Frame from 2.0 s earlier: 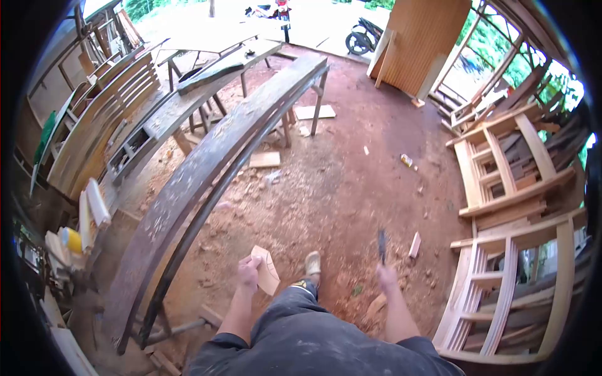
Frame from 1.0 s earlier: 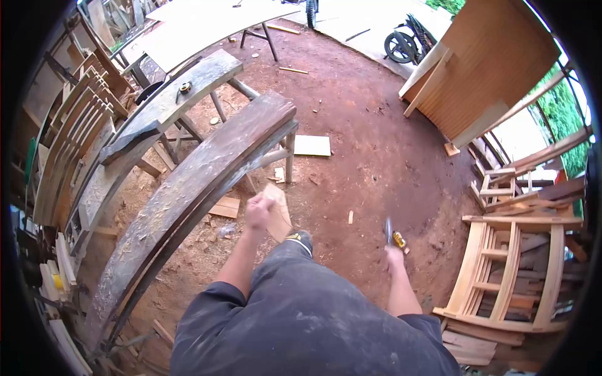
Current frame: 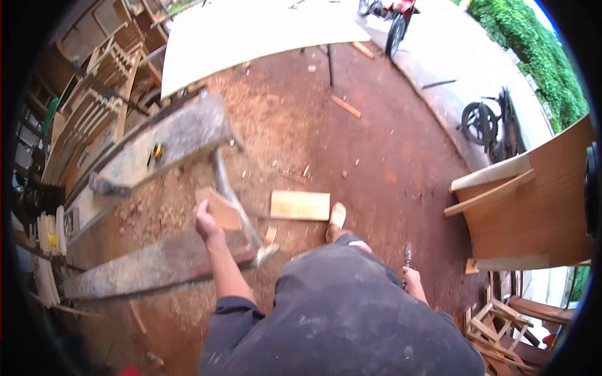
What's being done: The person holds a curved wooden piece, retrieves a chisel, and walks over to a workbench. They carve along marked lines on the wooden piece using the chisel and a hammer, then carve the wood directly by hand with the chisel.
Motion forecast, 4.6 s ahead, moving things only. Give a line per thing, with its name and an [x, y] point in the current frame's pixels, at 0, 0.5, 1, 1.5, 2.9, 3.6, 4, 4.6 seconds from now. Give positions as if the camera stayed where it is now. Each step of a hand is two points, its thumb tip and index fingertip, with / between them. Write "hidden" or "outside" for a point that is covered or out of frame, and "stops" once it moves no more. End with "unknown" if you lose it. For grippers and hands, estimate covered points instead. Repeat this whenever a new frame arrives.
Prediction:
curved wooden piece: [220, 209] [228, 146] [185, 127] hidden [191, 117] stops
wooden-handled chisel: [407, 260] [382, 152] [319, 102] [212, 57] [183, 142] [157, 144] [143, 117] [147, 113]
claw hammer: hidden [294, 5] [294, 5] [294, 5] [266, 34] [261, 48] [229, 52] [215, 78]
left hand: [203, 199]/[205, 197] [211, 141]/[216, 145] [180, 124]/[180, 129] [218, 51]/[219, 51] [188, 137]/[188, 150] [163, 136]/[168, 144] [147, 110]/[150, 108] [152, 103]/[154, 104]
right hand: [403, 264]/[403, 270] [382, 161]/[385, 164] [328, 105]/[332, 108] [231, 50]/[229, 56] [252, 40]/[255, 38] [258, 50]/[257, 46] [226, 60]/[230, 59] [218, 83]/[221, 79]

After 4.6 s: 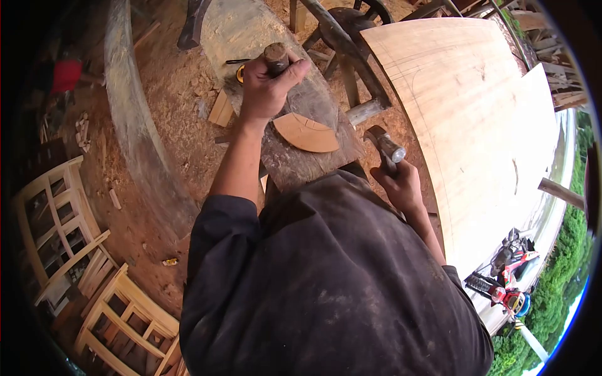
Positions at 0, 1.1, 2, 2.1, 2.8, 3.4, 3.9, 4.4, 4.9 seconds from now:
wooden-handled chisel: [277, 62] [281, 67] hidden hidden hidden [274, 78] [268, 69] [264, 61] [269, 66]
claw hammer: [388, 156] [395, 147] [314, 75] [310, 59] [303, 68] [317, 78] [318, 125] [334, 128] [373, 114]
left hand: [303, 61]/[301, 68] [309, 62]/[306, 72] [319, 78]/[311, 79] [314, 78]/[311, 77] [307, 77]/[301, 75] [302, 76]/[297, 78] [289, 63]/[291, 71] [296, 53]/[289, 65] [300, 60]/[290, 72]
right hand: [374, 170]/[384, 169] [382, 164]/[391, 167] [354, 89]/[355, 70] [355, 79]/[352, 59] [352, 81]/[348, 66] [347, 103]/[351, 81] [334, 151]/[327, 129] [346, 148]/[349, 131] [370, 134]/[385, 134]

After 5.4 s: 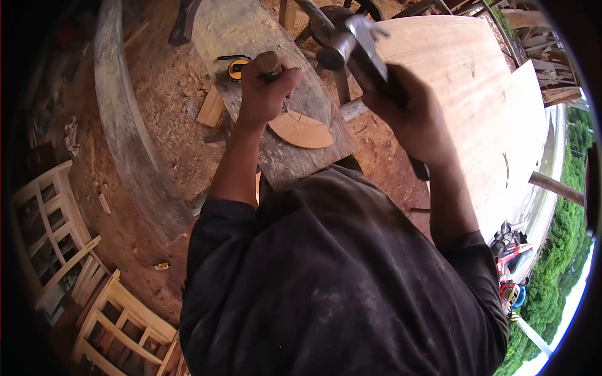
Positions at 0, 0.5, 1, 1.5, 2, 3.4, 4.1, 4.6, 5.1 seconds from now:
wooden-handled chisel: [271, 70] [273, 80] [273, 92] [275, 84] [276, 76] [267, 77] [277, 89] [274, 101] [276, 103]
claw hammer: [369, 64] [297, 44] [293, 76] [295, 73] [325, 113] [370, 86] [316, 16] [293, 65] [306, 82]
left hand: [299, 68]/[291, 77] [300, 80]/[297, 69] [299, 84]/[293, 79] [293, 79]/[293, 75] [305, 73]/[296, 86] [293, 69]/[288, 76] [306, 78]/[298, 92] [305, 88]/[296, 69] [308, 90]/[292, 63]
right hand: [368, 95]/[378, 77] [335, 92]/[340, 58] [342, 91]/[345, 81] [343, 95]/[351, 78] [335, 138]/[336, 109] [367, 103]/[372, 79] [361, 67]/[346, 0] [339, 113]/[317, 62] [341, 112]/[318, 71]

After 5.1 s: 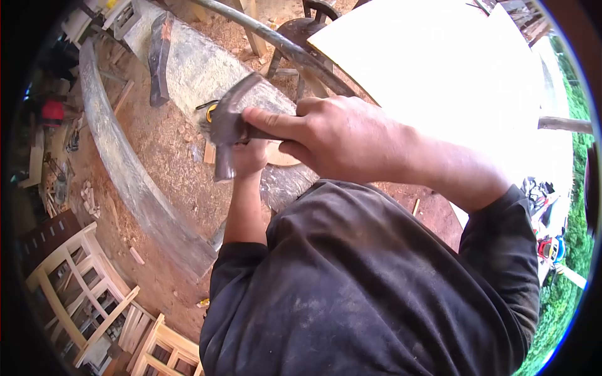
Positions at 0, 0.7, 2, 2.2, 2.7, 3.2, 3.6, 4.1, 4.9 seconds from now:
wooden-handled chisel: [243, 141] [230, 114] [228, 120] [227, 121] [259, 122] [244, 120] [242, 127] [243, 137] [234, 129]
claw hammer: [243, 124] [304, 118] [326, 105] [326, 105] [317, 92] [321, 88] [259, 67] [236, 115] [251, 127]
left hand: [267, 120]/[245, 102] [248, 97]/[244, 110] unknown
right hand: [282, 137]/[250, 111] [324, 143]/[310, 106] [330, 128]/[330, 96] [330, 127]/[331, 94] [320, 111]/[321, 75] [324, 109]/[327, 75] [302, 101]/[277, 48] [283, 149]/[253, 107] [297, 154]/[262, 112]

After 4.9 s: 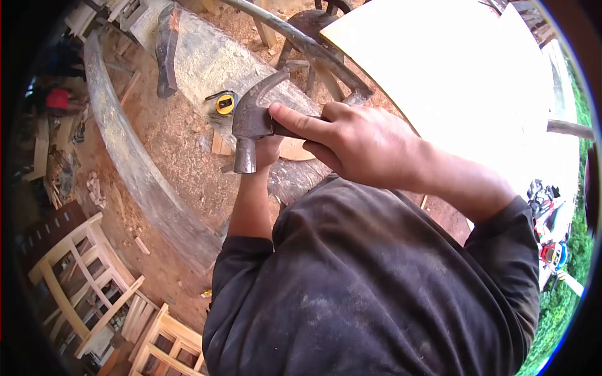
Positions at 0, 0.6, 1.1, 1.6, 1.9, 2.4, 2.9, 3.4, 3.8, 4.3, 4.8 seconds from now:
curved wooden piece: [294, 150] [294, 150] [294, 140] [296, 140] [299, 139] [292, 138] stops
wooden-handled chisel: [246, 122] [239, 115] [246, 117] [247, 117] [267, 114] [226, 117] [235, 115] [248, 115] [256, 117] [258, 126] [236, 111]
claw hammer: [265, 120] [312, 111] [307, 115] [306, 115] [302, 108] [319, 99] [333, 93] [271, 56] [247, 85] [262, 110] [322, 117]
left hand: [284, 116]/[272, 101] [266, 98]/[260, 109] [273, 97]/[269, 116] [275, 98]/[263, 118] [296, 102]/[282, 116] [243, 96]/[244, 112] [251, 93]/[253, 109] [271, 96]/[268, 111] [278, 107]/[271, 101] [288, 108]/[269, 90] [250, 88]/[251, 106]
right hand: [313, 149]/[277, 105] [336, 143]/[321, 96] [323, 136]/[314, 113] [323, 133]/[313, 110] [322, 122]/[312, 105] [330, 117]/[326, 94] [339, 113]/[339, 86] [316, 101]/[292, 37] [296, 132]/[267, 81] [305, 131]/[271, 94] [337, 140]/[330, 108]

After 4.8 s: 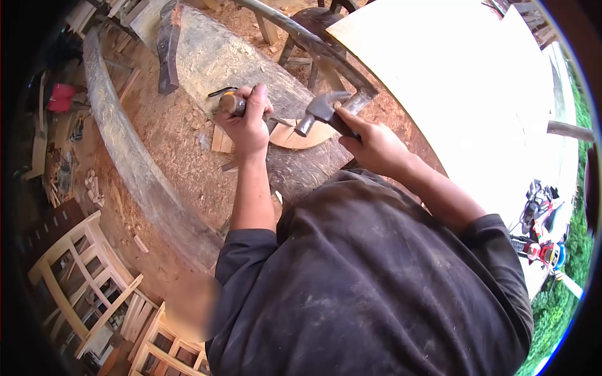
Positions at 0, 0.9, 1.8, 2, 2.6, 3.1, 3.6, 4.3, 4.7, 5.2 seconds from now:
wooden-handled chisel: [245, 108] [246, 110] [268, 126] [263, 124] [246, 118] [236, 113] [248, 112] [266, 108] [274, 113] hidden
claw hammer: [331, 116] [341, 95] [282, 106] [224, 114] [325, 116] [323, 119] [357, 95] [313, 23] [270, 70] [293, 104]
left hand: [260, 85]/[260, 103] [265, 87]/[255, 105] [286, 101]/[281, 91] [285, 101]/[280, 92] [259, 95]/[253, 113] [244, 94]/[233, 109] [258, 89]/[255, 105] [293, 91]/[277, 106] [304, 103]/[290, 79] [305, 107]/[295, 84]
right hand: [346, 139]/[339, 107] [347, 114]/[347, 82] [318, 127]/[283, 92] [322, 151]/[272, 103] [344, 139]/[334, 113] [339, 138]/[329, 115] [361, 117]/[364, 87] [347, 77]/[334, 20] [346, 129]/[307, 64] [337, 139]/[305, 102]

